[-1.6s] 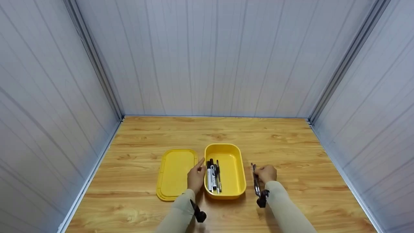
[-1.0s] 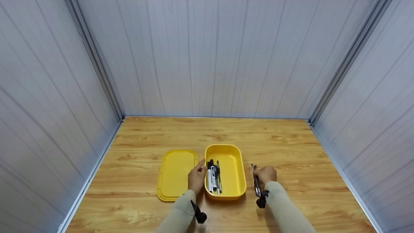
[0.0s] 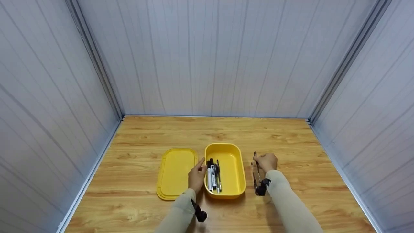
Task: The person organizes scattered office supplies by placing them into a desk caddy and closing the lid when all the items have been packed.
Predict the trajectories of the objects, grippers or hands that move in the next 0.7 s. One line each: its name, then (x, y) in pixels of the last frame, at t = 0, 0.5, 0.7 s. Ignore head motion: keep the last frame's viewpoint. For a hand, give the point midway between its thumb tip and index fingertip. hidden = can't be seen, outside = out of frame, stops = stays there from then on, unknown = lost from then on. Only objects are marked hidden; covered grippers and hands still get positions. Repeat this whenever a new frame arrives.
black-capped clear pen: (257, 167) (252, 164) (249, 164)
right hand: (253, 159) (247, 155) (244, 155)

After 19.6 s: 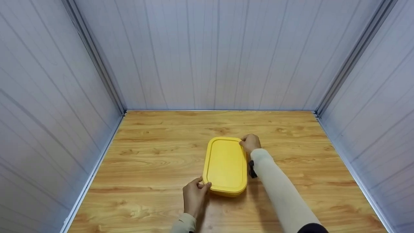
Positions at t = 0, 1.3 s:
left hand: (205, 178) (214, 144)

